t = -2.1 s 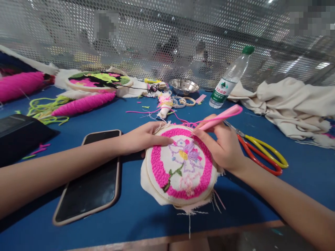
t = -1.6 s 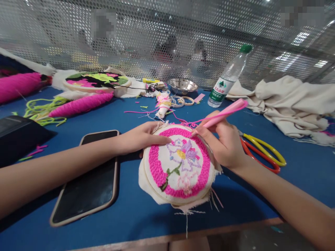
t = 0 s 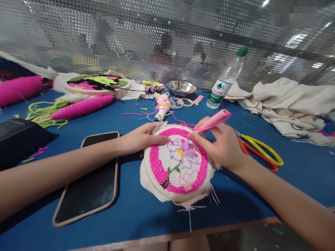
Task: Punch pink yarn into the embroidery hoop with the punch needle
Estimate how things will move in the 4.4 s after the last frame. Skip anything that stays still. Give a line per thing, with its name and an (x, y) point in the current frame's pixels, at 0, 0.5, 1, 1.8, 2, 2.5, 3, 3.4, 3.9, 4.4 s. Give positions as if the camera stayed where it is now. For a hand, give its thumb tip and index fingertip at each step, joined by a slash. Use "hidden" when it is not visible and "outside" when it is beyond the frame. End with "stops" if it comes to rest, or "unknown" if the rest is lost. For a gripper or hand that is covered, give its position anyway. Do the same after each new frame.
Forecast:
embroidery hoop with pink-bordered flower design: (178, 162) (178, 159) (179, 177) (181, 166) (181, 166) (180, 167) (182, 168) (179, 164) (181, 168) (177, 169)
pink punch needle: (211, 123) (205, 122) (204, 132) (211, 122) (217, 119) (212, 124) (197, 131) (196, 127) stops
left hand: (173, 142)/(173, 137) (174, 133)/(175, 131) (173, 129)/(168, 136) (175, 139)/(174, 143) (174, 139)/(174, 144) (174, 141)/(174, 144) (175, 141)/(176, 143) (174, 139)/(176, 139) (174, 140)/(172, 142) (169, 140)/(165, 141)
right hand: (190, 135)/(195, 135) (188, 134)/(190, 133) (185, 146)/(186, 142) (191, 130)/(188, 135) (196, 127)/(191, 133) (191, 133)/(192, 136) (181, 140)/(184, 139) (183, 136)/(183, 136) (182, 135)/(181, 136) (180, 134)/(180, 138)

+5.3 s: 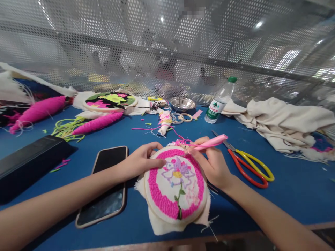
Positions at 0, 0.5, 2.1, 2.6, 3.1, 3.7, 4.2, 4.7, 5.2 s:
embroidery hoop with pink-bordered flower design: (176, 183) (177, 183) hidden (177, 180) (179, 179) (177, 190) (177, 193) (177, 193) (179, 195)
pink punch needle: (209, 144) (198, 158) (206, 143) (207, 142) (193, 153) (198, 157) (202, 148) (206, 145) (191, 163)
right hand: (192, 150)/(189, 154) (183, 160)/(184, 158) (189, 150)/(187, 153) (191, 149)/(191, 153) (181, 156)/(183, 155) (181, 163)/(179, 159) (185, 155)/(182, 160) (188, 153)/(187, 160) (176, 164)/(181, 165)

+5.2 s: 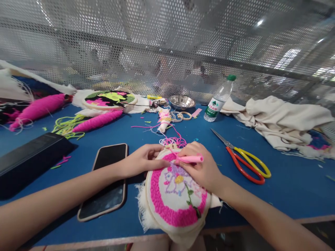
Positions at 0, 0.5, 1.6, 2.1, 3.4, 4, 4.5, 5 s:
embroidery hoop with pink-bordered flower design: (178, 190) (176, 184) (177, 181) (177, 181) (178, 182) (177, 179) stops
pink punch needle: (190, 159) (203, 143) (202, 144) (201, 143) (197, 149) (191, 142) (204, 139) (199, 142)
right hand: (175, 160)/(180, 161) (185, 149)/(184, 155) (188, 147)/(184, 153) (186, 149)/(185, 153) (181, 155)/(182, 155) (180, 150)/(180, 154) (190, 145)/(187, 149) (186, 149)/(186, 152)

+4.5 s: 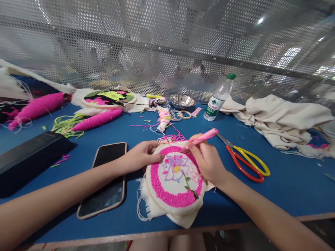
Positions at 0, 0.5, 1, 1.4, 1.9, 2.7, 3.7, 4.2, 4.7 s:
embroidery hoop with pink-bordered flower design: (175, 177) (176, 176) (177, 177) (176, 174) (176, 172) (175, 169) (178, 169) (177, 173) (177, 175)
pink punch needle: (203, 137) (198, 140) (195, 142) (204, 135) (195, 146) (204, 136) (197, 139) (198, 141) (199, 141)
loose pink yarn strand: (173, 137) (173, 137) (173, 137) (172, 137) (172, 136) (171, 135) (168, 135) (165, 140) (157, 134)
left hand: (168, 158)/(164, 156) (168, 157)/(163, 156) (168, 158)/(162, 156) (168, 158)/(163, 155) (167, 157)/(166, 154) (166, 155)/(165, 153) (167, 154)/(168, 151) (164, 143)/(163, 140) (155, 131)/(151, 149)
right hand: (190, 143)/(186, 147) (185, 147)/(185, 150) (183, 149)/(183, 150) (189, 144)/(188, 148) (184, 150)/(183, 150) (189, 142)/(190, 146) (184, 145)/(185, 145) (185, 147)/(184, 147) (185, 148)/(184, 148)

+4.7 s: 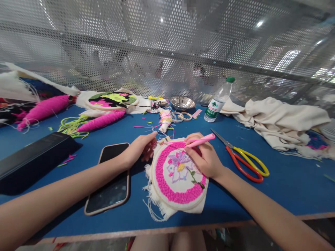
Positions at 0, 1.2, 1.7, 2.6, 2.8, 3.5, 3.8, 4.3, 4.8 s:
embroidery hoop with pink-bordered flower design: (180, 174) (181, 170) (180, 172) (181, 181) (181, 183) (177, 178) (177, 179) (177, 180) (178, 176)
pink punch needle: (200, 142) (198, 138) (194, 147) (197, 146) (194, 146) (197, 142) (202, 140) (203, 142) (198, 143)
left hand: (158, 132)/(154, 149) (155, 137)/(156, 131) (168, 149)/(169, 144) (162, 140)/(160, 146) (170, 156)/(169, 156) (172, 157)/(168, 152) (172, 157)/(166, 153) stops
right hand: (187, 148)/(186, 148) (187, 146)/(186, 146) (183, 151)/(183, 148) (184, 154)/(181, 154) (184, 154)/(181, 155) (185, 149)/(182, 151) (188, 148)/(187, 148) (187, 150)/(187, 149) (184, 149)/(184, 151)

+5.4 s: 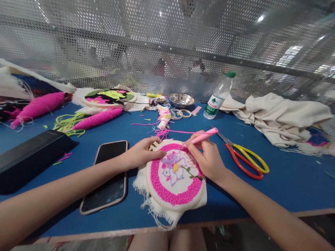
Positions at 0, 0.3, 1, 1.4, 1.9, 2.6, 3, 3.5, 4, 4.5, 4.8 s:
embroidery hoop with pink-bordered flower design: (176, 174) (177, 175) (176, 173) (177, 173) (176, 171) (177, 171) (178, 169) (178, 167) (179, 164) (168, 164) (166, 164)
pink punch needle: (203, 137) (195, 143) (204, 136) (197, 139) (203, 136) (198, 141) (202, 132) (189, 134) (193, 129) (177, 132) (181, 130)
loose pink yarn strand: (163, 132) (164, 133) (169, 137) (168, 136) (169, 136) (168, 135) (171, 134) (170, 135) (170, 135) (162, 137) (164, 133)
left hand: (169, 152)/(163, 149) (171, 153)/(164, 149) (168, 152)/(164, 149) (170, 152)/(165, 150) (167, 151)/(163, 149) (168, 150)/(163, 149) (169, 150)/(164, 148) (170, 150)/(168, 148) (170, 148)/(166, 150) (157, 146)/(157, 143) (163, 146)/(162, 143)
right hand: (187, 144)/(188, 146) (180, 149)/(183, 151) (188, 143)/(190, 147) (182, 147)/(185, 150) (188, 142)/(188, 148) (185, 145)/(187, 148) (184, 142)/(188, 146) (181, 144)/(183, 142) (184, 138)/(185, 141) (169, 141)/(172, 142) (172, 138)/(174, 140)

